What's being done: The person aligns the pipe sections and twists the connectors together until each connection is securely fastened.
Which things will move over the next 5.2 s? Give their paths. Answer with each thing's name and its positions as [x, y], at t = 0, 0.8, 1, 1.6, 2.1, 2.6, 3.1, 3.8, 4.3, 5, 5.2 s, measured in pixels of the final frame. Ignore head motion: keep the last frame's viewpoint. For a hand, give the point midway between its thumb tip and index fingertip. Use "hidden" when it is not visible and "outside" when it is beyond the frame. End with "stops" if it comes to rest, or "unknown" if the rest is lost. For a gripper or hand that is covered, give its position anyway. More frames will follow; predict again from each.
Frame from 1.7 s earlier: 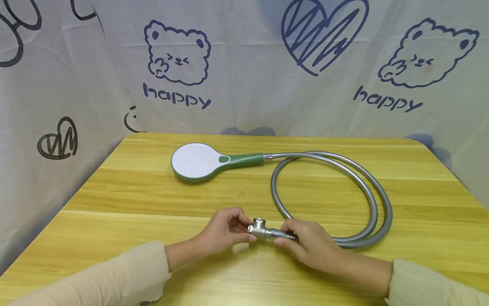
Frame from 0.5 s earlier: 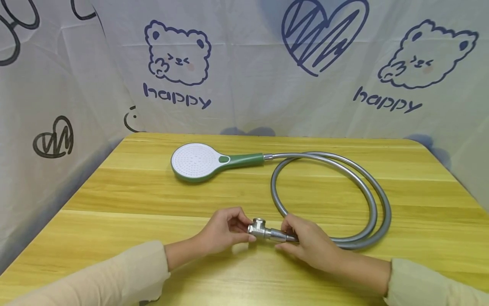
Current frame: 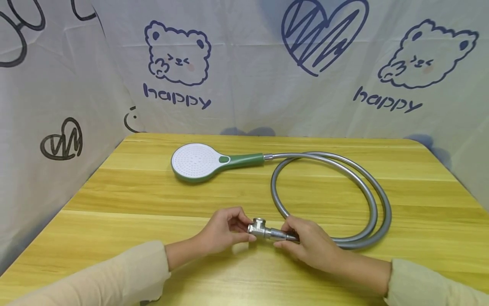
right hand: [275, 236] [272, 229] [272, 227] [270, 224] [272, 229] [272, 228] [272, 225] [269, 225] [274, 229] stops

